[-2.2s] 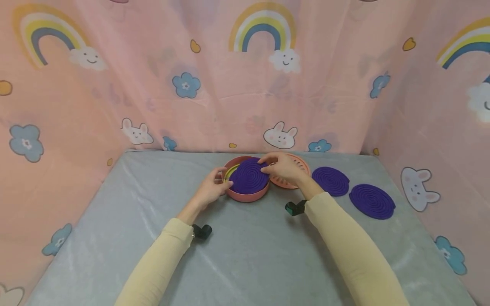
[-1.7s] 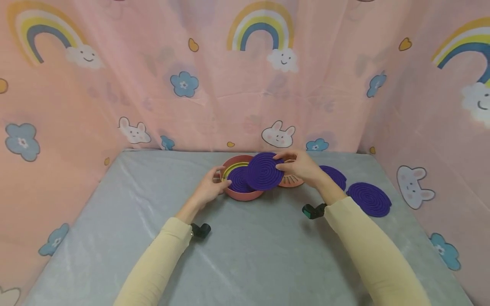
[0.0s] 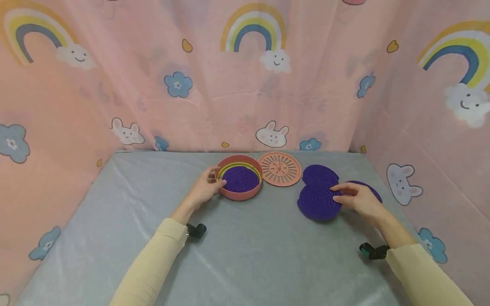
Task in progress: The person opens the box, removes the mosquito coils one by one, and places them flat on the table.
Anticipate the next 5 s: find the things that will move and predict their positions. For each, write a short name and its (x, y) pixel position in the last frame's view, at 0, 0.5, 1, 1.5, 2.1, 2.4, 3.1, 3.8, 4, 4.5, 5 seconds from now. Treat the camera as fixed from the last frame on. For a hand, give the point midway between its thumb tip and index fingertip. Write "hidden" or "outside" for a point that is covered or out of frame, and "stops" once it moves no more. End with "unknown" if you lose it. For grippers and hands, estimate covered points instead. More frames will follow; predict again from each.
right hand: (337, 192) (335, 200) (342, 199) (341, 192) (330, 185) (329, 185) (326, 182) (295, 176) (286, 175) (269, 174) (265, 176)

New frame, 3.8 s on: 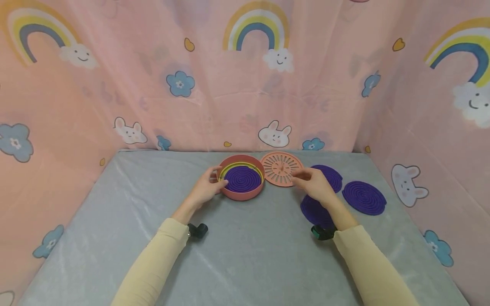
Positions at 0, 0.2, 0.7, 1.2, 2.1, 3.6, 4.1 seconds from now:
left hand: (232, 174) (232, 174) (232, 174) (232, 174) (242, 163) (249, 165) (249, 167)
right hand: (298, 177) (288, 175) (271, 174) (267, 177) stops

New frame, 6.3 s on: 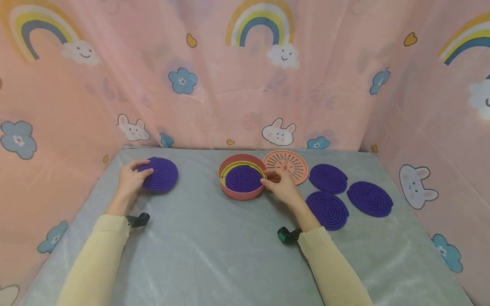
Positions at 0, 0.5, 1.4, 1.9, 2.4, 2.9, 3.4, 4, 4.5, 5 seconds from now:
left hand: (159, 165) (158, 172) (161, 172) (186, 166) (216, 163) (243, 160) (253, 162) (254, 166) stops

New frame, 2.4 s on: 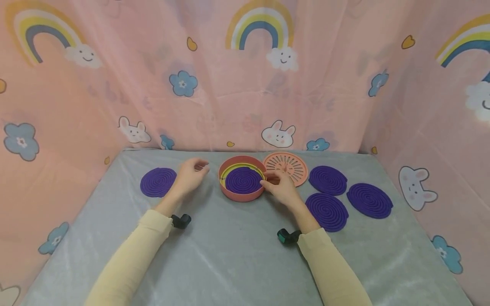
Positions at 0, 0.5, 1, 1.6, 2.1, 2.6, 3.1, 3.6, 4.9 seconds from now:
purple spiral mosquito coil: (244, 180) (244, 180) (244, 180) (244, 180) (245, 180) (245, 178) (245, 178) (242, 169) (190, 166)
left hand: (216, 165) (243, 162) (253, 163) (254, 168) (252, 165) (252, 167) (253, 168) (246, 156) (192, 156)

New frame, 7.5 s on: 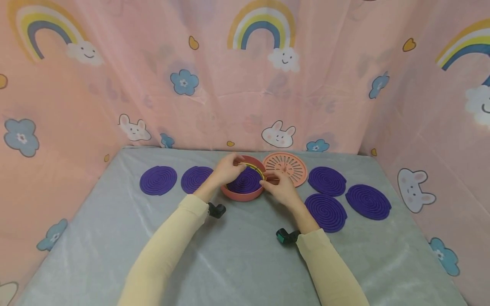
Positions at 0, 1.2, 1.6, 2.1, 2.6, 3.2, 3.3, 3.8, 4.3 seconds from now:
purple spiral mosquito coil: (244, 180) (244, 180) (245, 178) (246, 177) (243, 172) (225, 167) (221, 168) (189, 176) (171, 194)
left hand: (252, 163) (250, 165) (251, 168) (253, 169) (250, 162) (232, 157) (227, 158) (195, 166) (177, 182)

